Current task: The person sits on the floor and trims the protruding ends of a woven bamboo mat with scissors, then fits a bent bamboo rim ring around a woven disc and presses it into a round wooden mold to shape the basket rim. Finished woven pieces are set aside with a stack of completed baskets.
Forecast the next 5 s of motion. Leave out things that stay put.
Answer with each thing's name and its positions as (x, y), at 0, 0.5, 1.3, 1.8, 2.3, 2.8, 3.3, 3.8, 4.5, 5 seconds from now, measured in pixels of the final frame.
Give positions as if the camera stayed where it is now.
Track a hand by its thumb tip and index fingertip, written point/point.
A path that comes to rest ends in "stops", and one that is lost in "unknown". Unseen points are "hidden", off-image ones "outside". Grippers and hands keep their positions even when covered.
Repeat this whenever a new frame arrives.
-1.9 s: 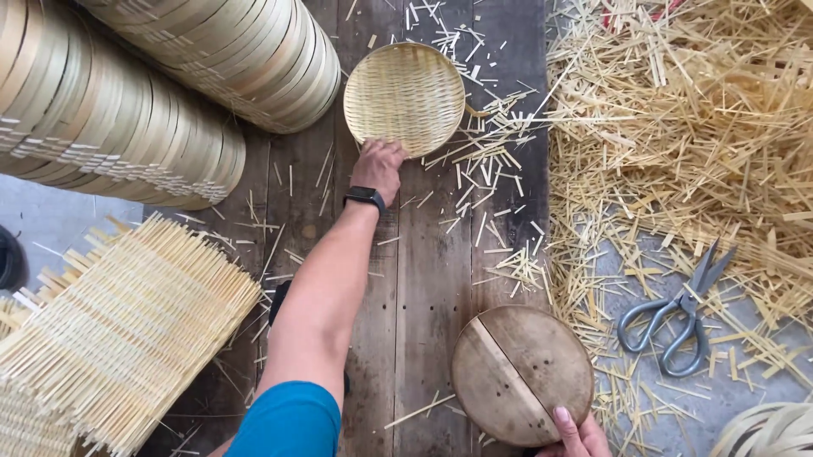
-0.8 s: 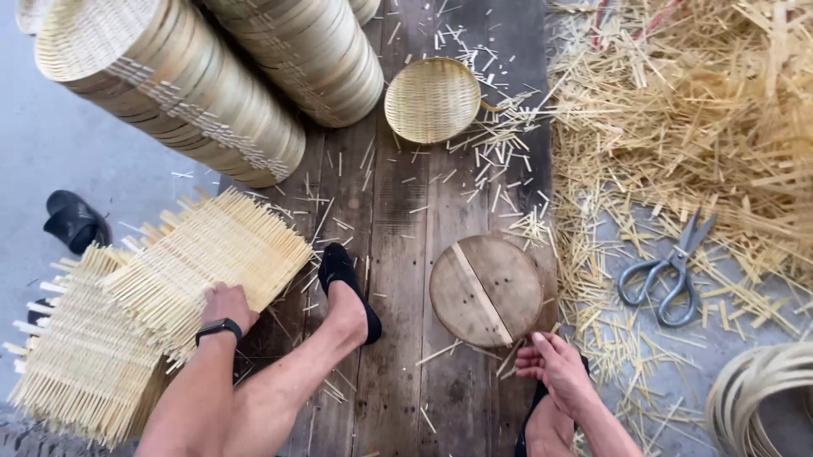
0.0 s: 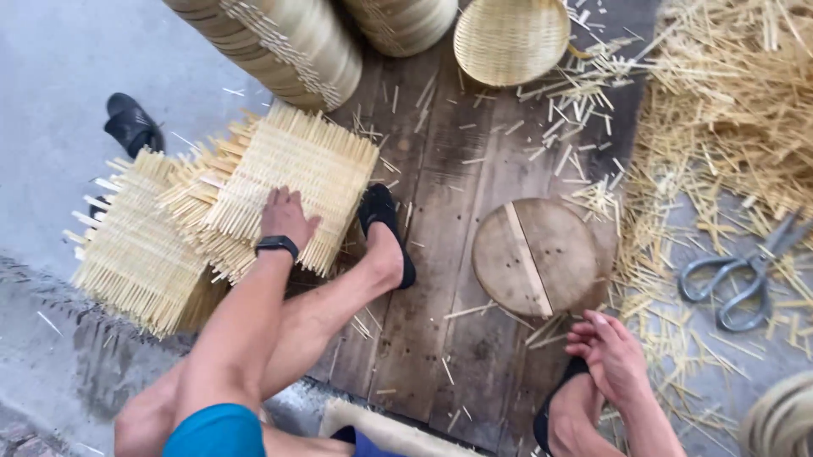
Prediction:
woven bamboo mat: (295, 184) (278, 188) (539, 258) (546, 253) stops
bamboo rim ring: hidden hidden hidden hidden outside outside outside (622, 376) (600, 322) (589, 290)
left hand: (321, 217)/(296, 189) (312, 218)/(306, 198) (479, 281)/(461, 242) (474, 255)/(467, 242) (429, 231)/(392, 205) (410, 218)/(387, 197) (812, 296)/(790, 320) (601, 253)/(588, 290) (546, 221)/(552, 247) (512, 209)/(514, 232)
right hand: (600, 318)/(586, 313) (605, 317)/(589, 313) (582, 289)/(585, 277) (631, 300)/(648, 298) outside outside outside (586, 291)/(611, 289) (747, 276)/(693, 292) (717, 268)/(678, 290)

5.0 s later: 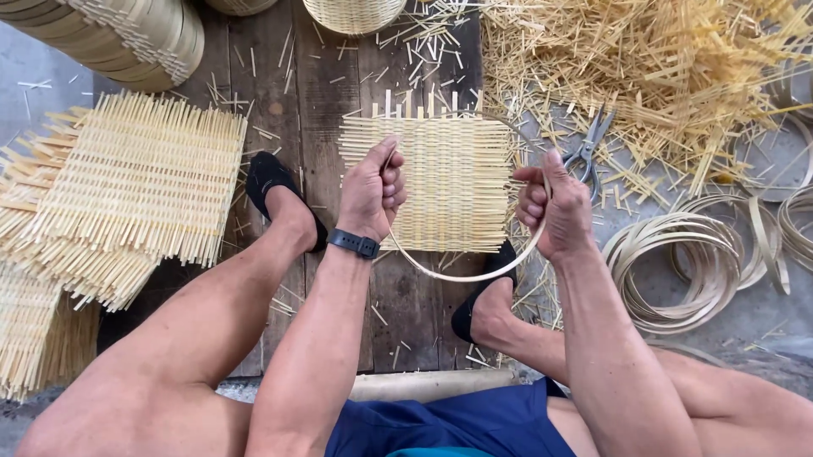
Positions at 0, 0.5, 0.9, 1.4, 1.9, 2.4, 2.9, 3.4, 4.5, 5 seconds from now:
woven bamboo mat: (432, 182) (432, 182) (432, 182) (432, 182) (432, 182) (443, 185) (446, 183) (455, 203) (415, 212) (424, 207)
bamboo rim ring: (465, 197) (417, 193) (414, 185) (419, 193) (446, 199) (447, 206) (448, 202) (456, 208) (413, 210) (423, 206)
left hand: (383, 137)/(391, 159) (359, 183)/(354, 180) (360, 187)/(352, 183) (360, 190)/(356, 186) (387, 193)/(379, 188) (412, 165)/(407, 161) (438, 149)/(440, 147) (446, 143)/(443, 158) (469, 174)/(458, 172) (437, 176)/(421, 153)
right hand: (552, 151)/(529, 178) (469, 190)/(474, 172) (468, 190)/(475, 181) (468, 189)/(476, 183) (497, 195)/(505, 188) (431, 241)/(449, 183) (414, 258)/(417, 212) (466, 157)/(465, 163) unknown

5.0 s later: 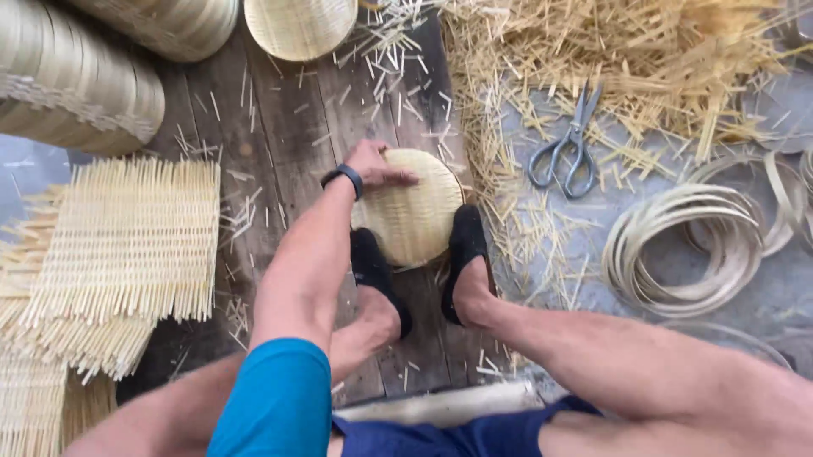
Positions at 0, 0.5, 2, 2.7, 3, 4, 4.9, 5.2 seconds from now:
round wooden mold: hidden (415, 180) (423, 218) (414, 180) (409, 194) (421, 201) (423, 205) (415, 202)
woven bamboo mat: (409, 208) (418, 210) (426, 216) (414, 185) (411, 198) (420, 204) (417, 208) (411, 203)
grey metal scissors: (572, 141) (572, 141) (557, 199) (536, 187) (508, 178) (493, 149) (490, 139) (507, 139)
left hand: (413, 175)/(397, 154) (406, 240)/(418, 219) (423, 193)/(381, 162) (426, 203)/(414, 151) (426, 213)/(417, 162) (428, 223)/(421, 161) (409, 232)/(443, 183) (439, 230)/(442, 191)

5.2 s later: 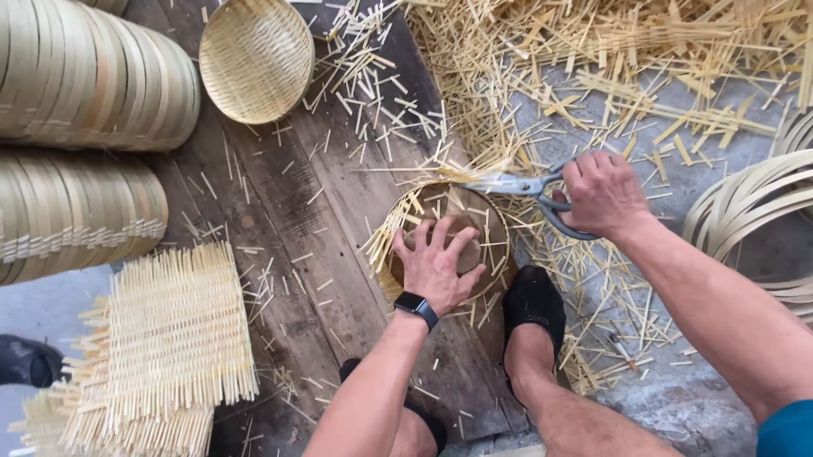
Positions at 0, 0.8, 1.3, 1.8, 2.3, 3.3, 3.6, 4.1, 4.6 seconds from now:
round wooden mold: (448, 244) (452, 250) (447, 252) (443, 249) (441, 254) (450, 248) (449, 257) (448, 260) (473, 273)
bamboo rim ring: hidden hidden hidden hidden hidden hidden hidden (448, 262) (473, 273)
grey metal scissors: (533, 188) (506, 198) (496, 206) (507, 214) (522, 209) (536, 211) (517, 210) (513, 198) (557, 180)
left hand: (480, 275)/(474, 233) (464, 294)/(479, 257) (472, 272)/(416, 222) (456, 285)/(430, 222) (438, 281)/(427, 216) (477, 291)/(473, 255) (469, 298)/(471, 271) (466, 300)/(461, 290) (414, 220)/(412, 230)
right hand: (562, 193)/(578, 178) (530, 198)/(548, 179) (529, 209)/(540, 171) (541, 199)/(551, 194) (553, 206)/(558, 203) (553, 206)/(568, 192) (547, 206)/(555, 195) (544, 200)/(562, 193) (522, 226)/(527, 208)

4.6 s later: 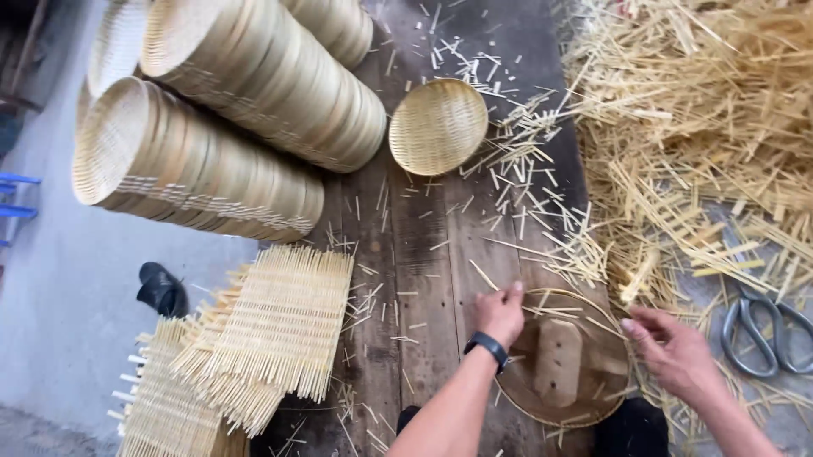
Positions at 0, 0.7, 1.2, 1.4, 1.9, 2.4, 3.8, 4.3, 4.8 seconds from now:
round wooden mold: (559, 358) (553, 352) (546, 334) (539, 311) (537, 306) (537, 294) (710, 343) stops
woven bamboo mat: hidden hidden hidden hidden hidden hidden (505, 219) (427, 107) (426, 111)
bamboo rim ring: (560, 358) (552, 353) (546, 334) (540, 311) (539, 306) (536, 294) (505, 219) (427, 107) (426, 111)
left hand: (515, 286)/(508, 294) (513, 286)/(503, 284) (485, 320)/(479, 316) (489, 340)/(495, 336) (508, 346)/(510, 339) (501, 341)/(490, 318) (475, 273)/(491, 261) (417, 162)/(431, 152) (431, 172)/(422, 148)
right hand: (627, 329)/(636, 313) (604, 330)/(613, 328) (609, 347)/(614, 351) (597, 350)/(591, 347) (591, 340)/(586, 337) (579, 328)/(613, 308) (682, 341)/(781, 349) (685, 348)/(773, 356) (693, 349)/(780, 360)

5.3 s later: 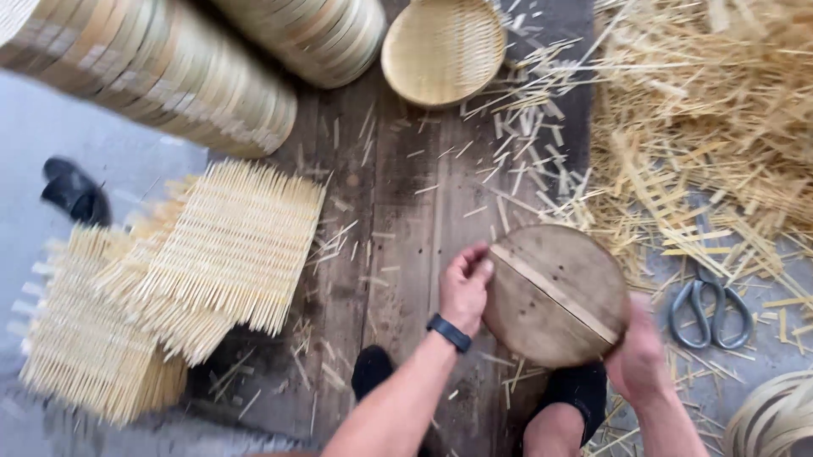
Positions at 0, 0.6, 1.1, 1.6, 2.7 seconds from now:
round wooden mold: (555, 296) (519, 289) hidden hidden hidden
woven bamboo mat: (239, 245) (220, 259) (499, 287) (497, 284) (298, 346)
left hand: (495, 265)/(492, 251) (302, 273)/(285, 243) (467, 367)/(492, 350) (422, 280)/(413, 279) (444, 280)/(437, 266)
right hand: (627, 306)/(594, 298) (575, 318)/(565, 321) (574, 314)/(572, 302) (620, 298)/(579, 292) (575, 309)/(582, 287)

